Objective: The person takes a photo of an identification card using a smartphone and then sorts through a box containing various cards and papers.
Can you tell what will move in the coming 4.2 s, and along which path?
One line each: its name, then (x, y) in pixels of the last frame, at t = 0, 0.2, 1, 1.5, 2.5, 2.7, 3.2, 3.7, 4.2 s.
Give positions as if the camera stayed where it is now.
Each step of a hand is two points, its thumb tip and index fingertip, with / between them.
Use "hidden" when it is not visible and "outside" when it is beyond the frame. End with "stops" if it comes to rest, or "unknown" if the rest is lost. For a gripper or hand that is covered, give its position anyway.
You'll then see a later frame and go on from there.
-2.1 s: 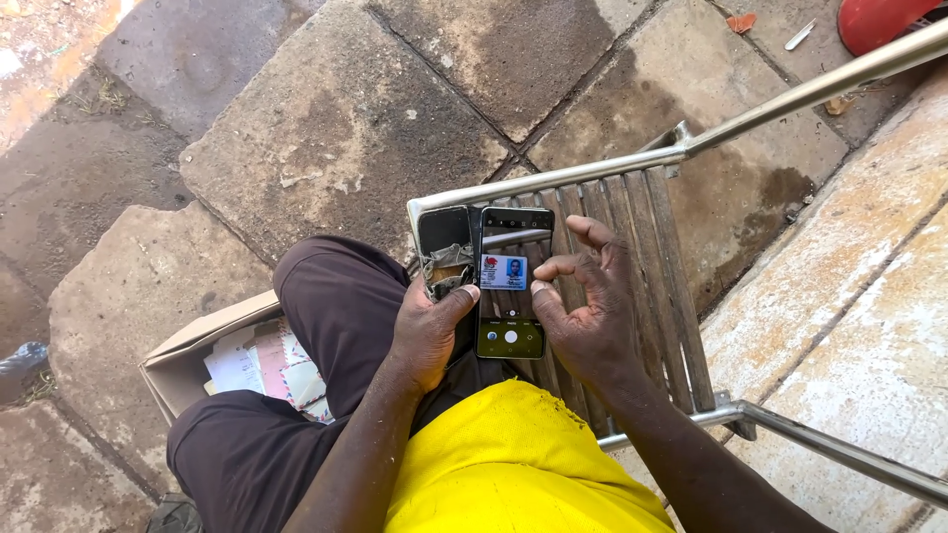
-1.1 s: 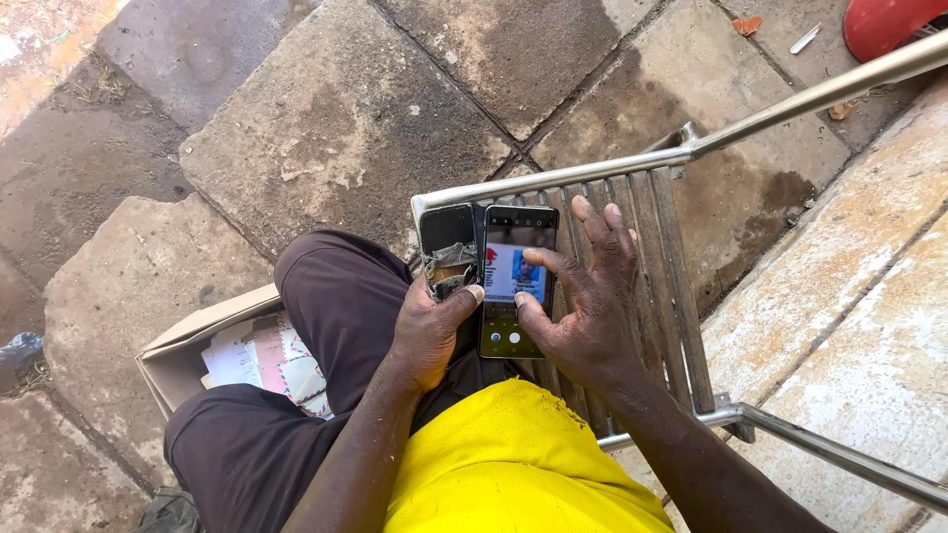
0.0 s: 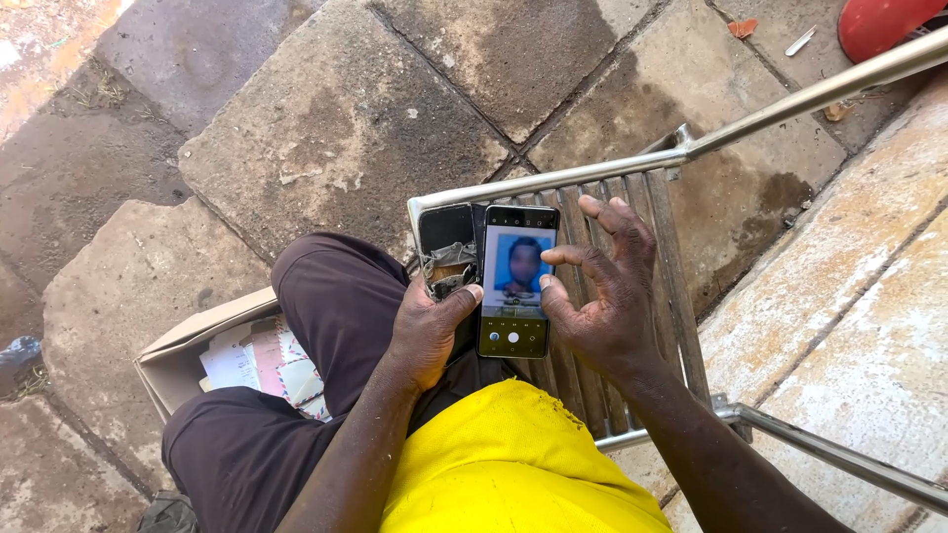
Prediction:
right hand: (549, 275)/(546, 257) (540, 276)/(537, 266) (528, 284)/(536, 250) (532, 284)/(538, 251) (535, 281)/(540, 257) (538, 280)/(541, 257) (536, 279)/(540, 255) (547, 276)/(547, 261) (573, 299)/(554, 274)

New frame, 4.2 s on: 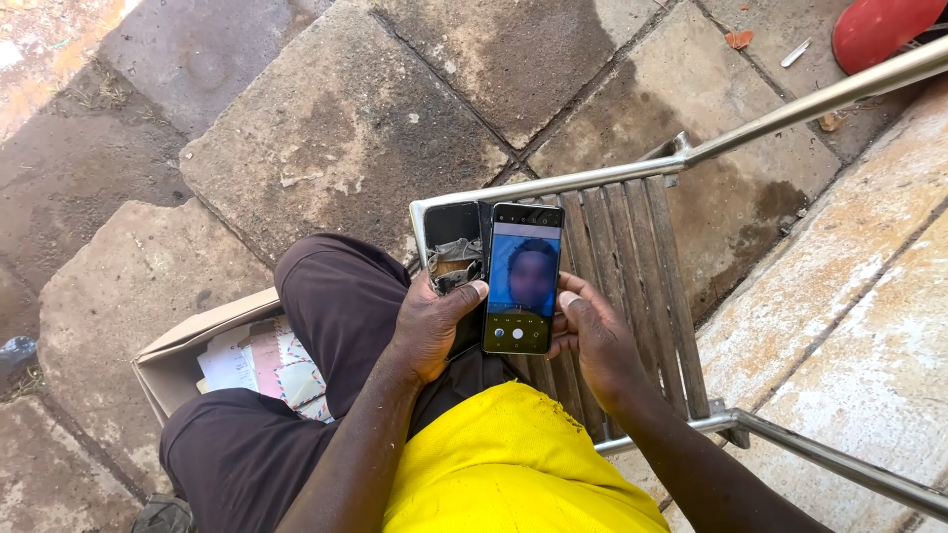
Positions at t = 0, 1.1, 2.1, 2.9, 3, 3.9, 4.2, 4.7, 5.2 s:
right hand: (573, 302)/(554, 277) (530, 337)/(540, 282) stops

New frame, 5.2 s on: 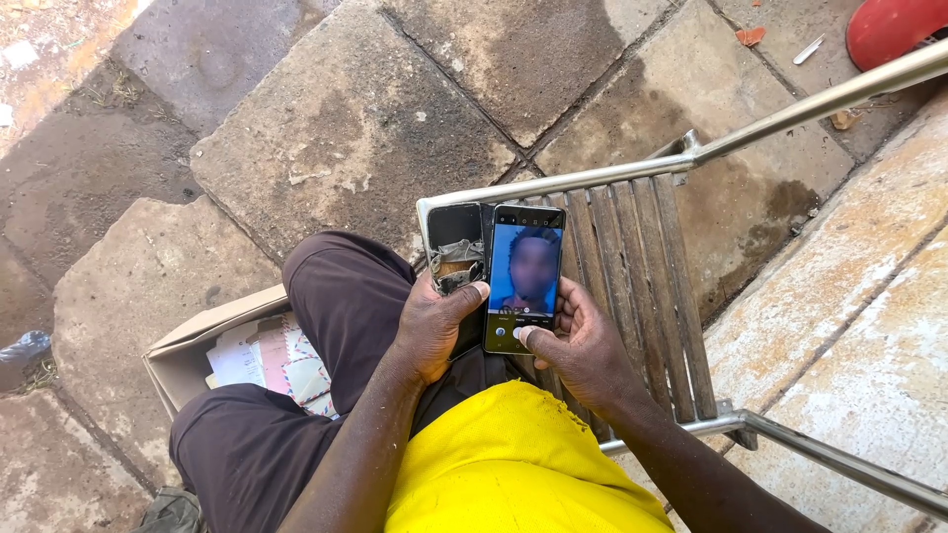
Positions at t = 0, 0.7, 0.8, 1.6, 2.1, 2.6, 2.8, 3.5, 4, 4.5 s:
smartphone in worn black flip case: (507, 278) (506, 278) (507, 279) (468, 283) (454, 276) stops
left hand: (482, 296)/(471, 263) (483, 289)/(472, 258) (484, 289)/(472, 257) (427, 304)/(418, 281) (415, 299)/(409, 285) (412, 289)/(406, 281) stops
right hand: (534, 334)/(545, 282) (528, 336)/(542, 280) (523, 337)/(541, 280) (520, 312)/(511, 263) (522, 281)/(496, 245) (521, 276)/(493, 241) (521, 280)/(493, 241) (518, 281)/(492, 242) (522, 285)/(494, 241) (521, 295)/(494, 241)

